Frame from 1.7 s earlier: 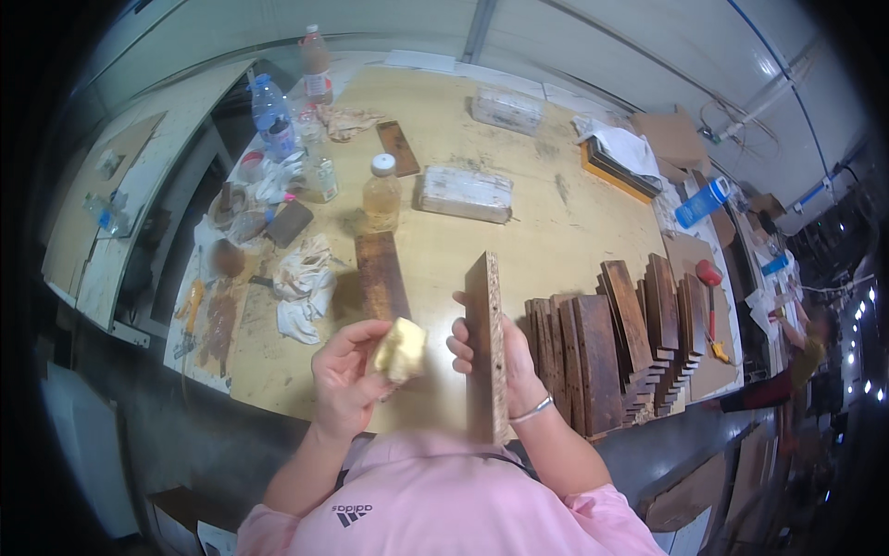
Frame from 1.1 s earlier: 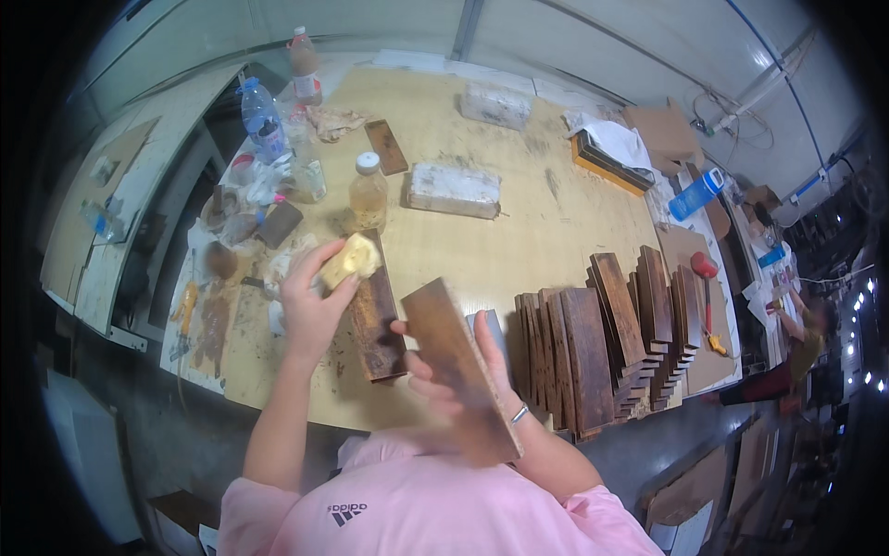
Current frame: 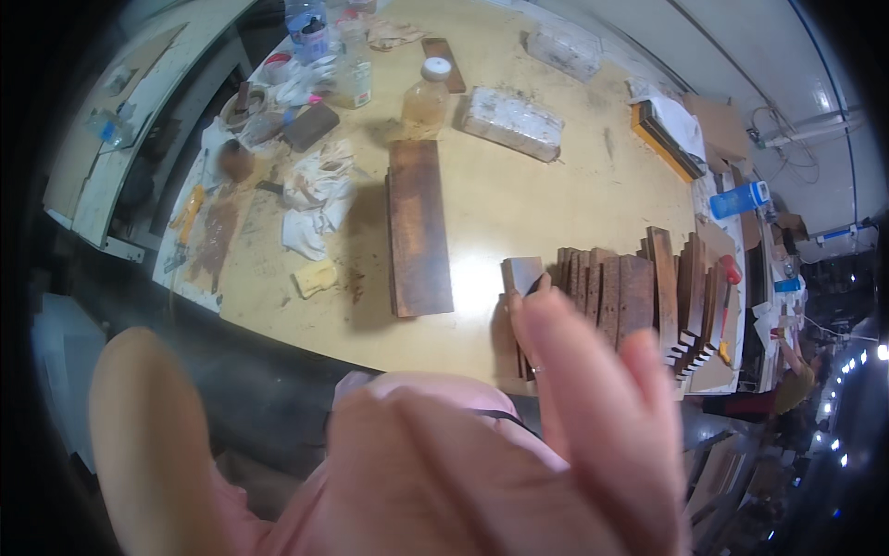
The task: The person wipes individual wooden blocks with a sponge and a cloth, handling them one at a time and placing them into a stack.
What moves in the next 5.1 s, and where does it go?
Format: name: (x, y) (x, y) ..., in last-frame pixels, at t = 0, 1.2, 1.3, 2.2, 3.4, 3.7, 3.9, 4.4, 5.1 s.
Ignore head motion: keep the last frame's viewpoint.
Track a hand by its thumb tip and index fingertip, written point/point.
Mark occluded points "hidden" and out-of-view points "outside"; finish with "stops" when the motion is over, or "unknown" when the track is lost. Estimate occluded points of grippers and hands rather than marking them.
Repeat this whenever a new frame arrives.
yellow sponge: (315, 278) (315, 278) (315, 278) (413, 306) (353, 159) (494, 324) (482, 267) (397, 188) (384, 188)
brown wooden block: (420, 228) (405, 220) (404, 220) (473, 220) (449, 273) (497, 248) (486, 298) (488, 303) (489, 325)
left hand: (477, 358)/(511, 297) (315, 227)/(314, 207) (316, 230)/(315, 211) (393, 328)/(397, 288) (354, 187)/(353, 147) (468, 343)/(487, 307) (469, 282)/(482, 248) (391, 205)/(389, 165) (383, 212)/(383, 178)
right hand: (512, 297)/(547, 278) (385, 269)/(441, 191) (386, 267)/(442, 190) (470, 239)/(476, 197) (477, 306)/(479, 250) (498, 263)/(460, 254) (491, 275)/(445, 282) (513, 286)/(437, 291) (510, 314)/(462, 332)

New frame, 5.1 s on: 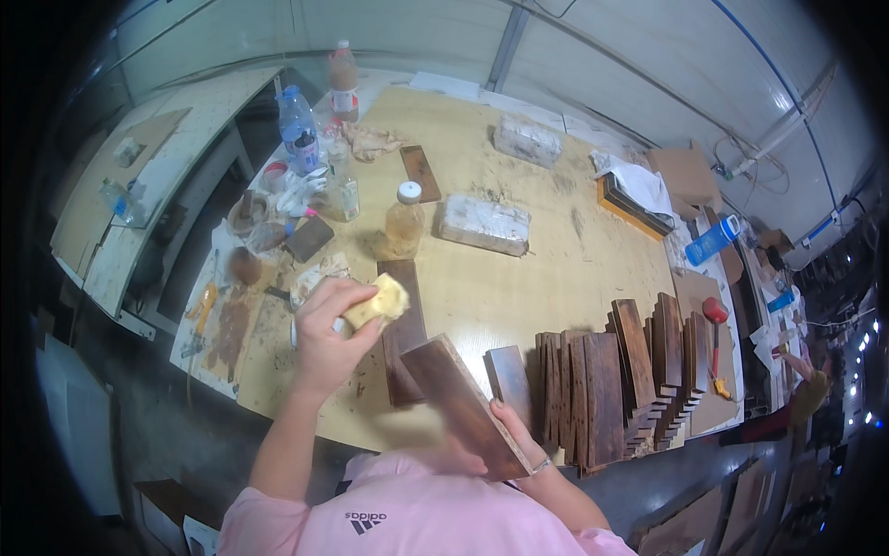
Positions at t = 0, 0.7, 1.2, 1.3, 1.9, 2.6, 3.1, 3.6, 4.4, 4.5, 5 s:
yellow sponge: (376, 303) (342, 374) stops
brown wooden block: (465, 407) (451, 428) (354, 352) (324, 360) (306, 351) (311, 347) (316, 329) (306, 321) (316, 324) stops
thin putty scraper: hidden hidden hidden hidden (232, 347) (234, 343) (214, 349) (240, 379) (247, 379) (251, 382) (254, 378)
left hand: (377, 324)/(374, 298) (379, 406)/(382, 386) (253, 374)/(251, 371) (242, 373)/(238, 372) (235, 363)/(230, 362) (235, 357)/(230, 356) (232, 364)/(230, 365) (230, 391)/(222, 389) (233, 393)/(224, 389) (233, 392)/(226, 389) (233, 384)/(232, 384)
right hand: (488, 397)/(450, 415) (465, 420)/(425, 432) (334, 399)/(326, 361) (312, 396)/(306, 369) (291, 374)/(290, 358) (297, 367)/(293, 352) (305, 337)/(297, 329) (299, 321)/(288, 308) (306, 327)/(296, 312) stops

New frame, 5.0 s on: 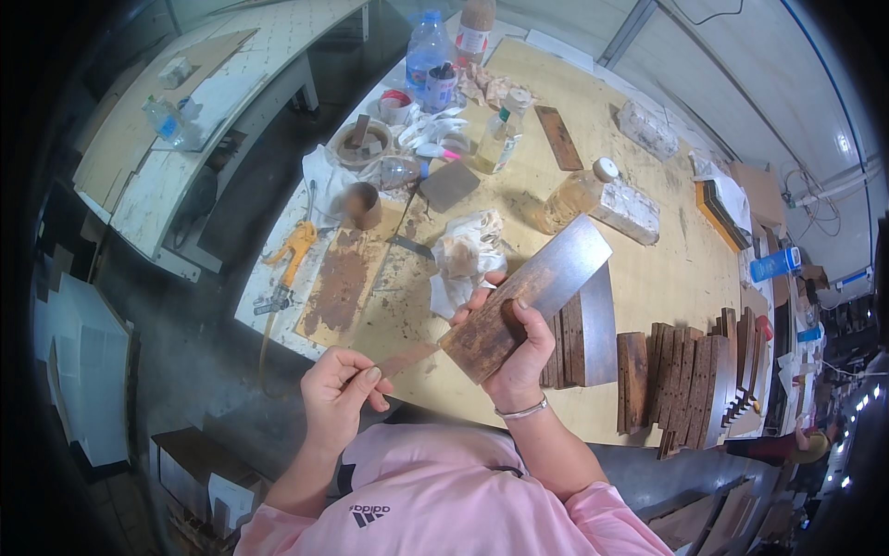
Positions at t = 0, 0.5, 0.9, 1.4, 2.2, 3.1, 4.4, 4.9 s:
stained white cloth: (467, 259) (467, 259) (467, 259) (467, 259) (467, 259) (526, 292) (503, 272) (484, 277)
brown wooden block: (525, 299) (524, 300) (519, 306) (520, 303) (564, 316) (706, 355) (676, 392) (664, 366)
thin putty scraper: (406, 359) (408, 357) (402, 353) (407, 352) (330, 314) hidden hidden hidden
left hand: (372, 367)/(368, 366) (372, 369)/(368, 369) (369, 363)/(365, 364) (373, 362)/(368, 363) (341, 325)/(331, 308) (517, 312)/(518, 287) (486, 297)/(497, 255) (456, 297)/(469, 265)
right hand: (522, 303)/(490, 277) (520, 304)/(490, 278) (521, 307)/(491, 282) (520, 306)/(490, 281) (559, 321)/(530, 290) (666, 337)/(650, 311) (657, 404)/(620, 377) (634, 392)/(658, 369)

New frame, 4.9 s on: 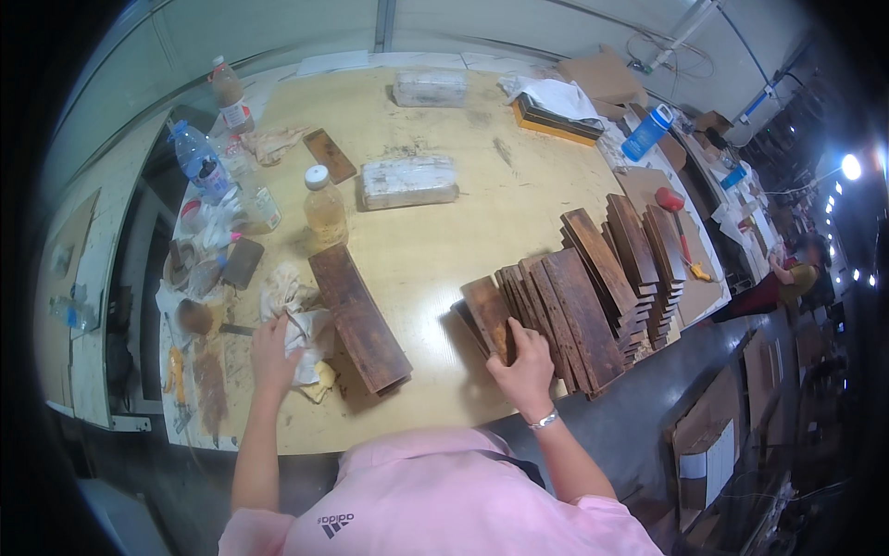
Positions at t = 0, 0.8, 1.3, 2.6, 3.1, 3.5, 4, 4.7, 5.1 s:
yellow sponge: (318, 381) (318, 381) (318, 381) (356, 362) (259, 281) (279, 290) (325, 285) (278, 340) (282, 376)
stained white cloth: (299, 322) (278, 317) (271, 257) (243, 287) (243, 287) (243, 287) (243, 287) (243, 287) (288, 294)
brown wooden block: (360, 317) (360, 317) (357, 308) (367, 339) (371, 357) (397, 330) (396, 358) (412, 347) (398, 315)
left hand: (293, 349)/(285, 318) (269, 332)/(264, 316) (260, 260)/(254, 247) (345, 365)/(350, 331) (287, 303)/(278, 266) (299, 315)/(287, 281) (348, 307)/(337, 274) (301, 348)/(285, 324) (277, 299)/(269, 280)
right hand: (495, 356)/(513, 320) (373, 363)/(406, 311) (385, 361)/(410, 329) (408, 372)/(398, 354) (420, 382)/(414, 366) (435, 359)/(410, 349) (417, 364)/(390, 385) (445, 360)/(426, 375) (429, 339)/(412, 314)

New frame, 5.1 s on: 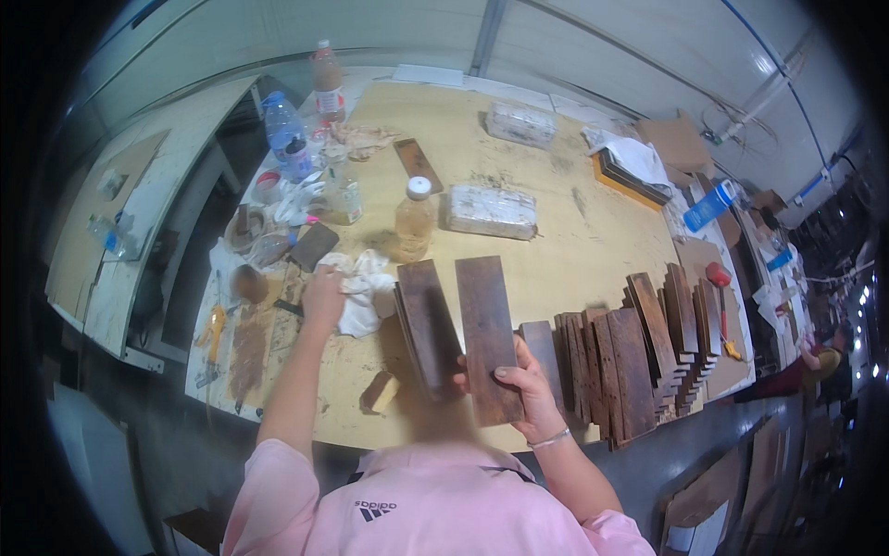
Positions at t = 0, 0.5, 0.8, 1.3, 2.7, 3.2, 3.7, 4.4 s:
stained white cloth: (360, 289) (434, 308) (347, 241) (347, 241) (427, 295) (329, 283) (406, 299) (483, 307)
brown wooden block: (489, 339) (461, 370) (444, 346) (439, 365) (481, 333) (474, 327) (482, 340) (492, 357)
left hand: (340, 290)/(336, 270) (420, 298)/(419, 268) (393, 289)/(390, 238) (395, 314)/(399, 288) (449, 362)/(460, 341) (297, 221)/(314, 204) (380, 176)/(421, 160) (463, 330)/(485, 297)
right hand: (501, 366)/(486, 339) (480, 334)/(443, 339) (477, 341)/(439, 343) (466, 364)/(439, 355) (490, 339)/(464, 336) (485, 346)/(466, 318) (491, 321)/(455, 322) (514, 309)/(469, 317)

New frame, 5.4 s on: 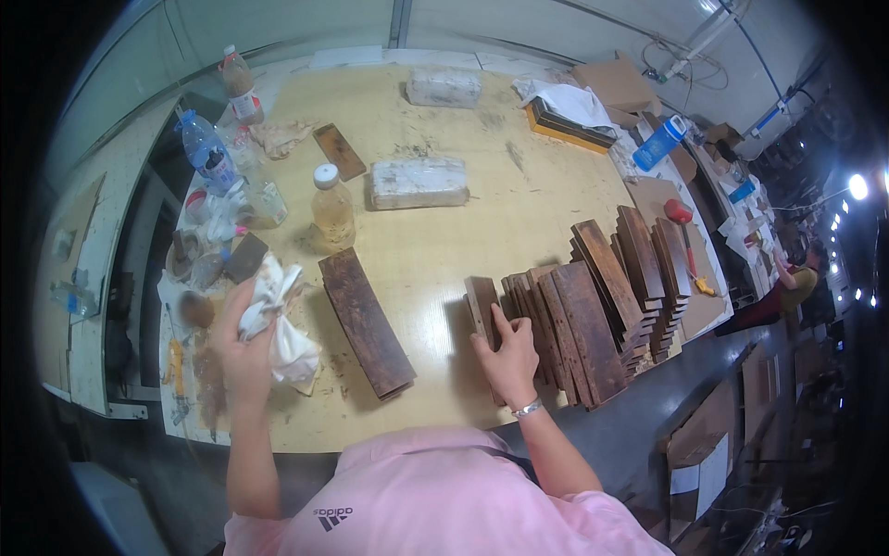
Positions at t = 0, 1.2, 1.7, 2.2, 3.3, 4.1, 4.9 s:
yellow sponge: (308, 381) (308, 381) (360, 384) (343, 327) (299, 293) (340, 271) (298, 316)
stained white cloth: (281, 322) (270, 262) stops
brown wooden block: (486, 322) (485, 340) (485, 340) (485, 340) (485, 340) (485, 340) hidden
brown wooden block: (367, 321) (419, 336) (396, 330) (393, 359) (397, 375) (425, 364) (492, 339)
left hand: (272, 317)/(262, 282) (301, 322)/(292, 299) (351, 398)/(343, 368) (324, 330)/(313, 297) (312, 320)/(295, 287) (353, 298)/(343, 270) (301, 335)/(294, 310)
right hand: (476, 340)/(495, 307) (425, 364)/(428, 334) (410, 339)/(406, 329) (408, 372)/(399, 354) (428, 390)/(421, 369) (430, 367)/(395, 377) (367, 357)/(389, 319)

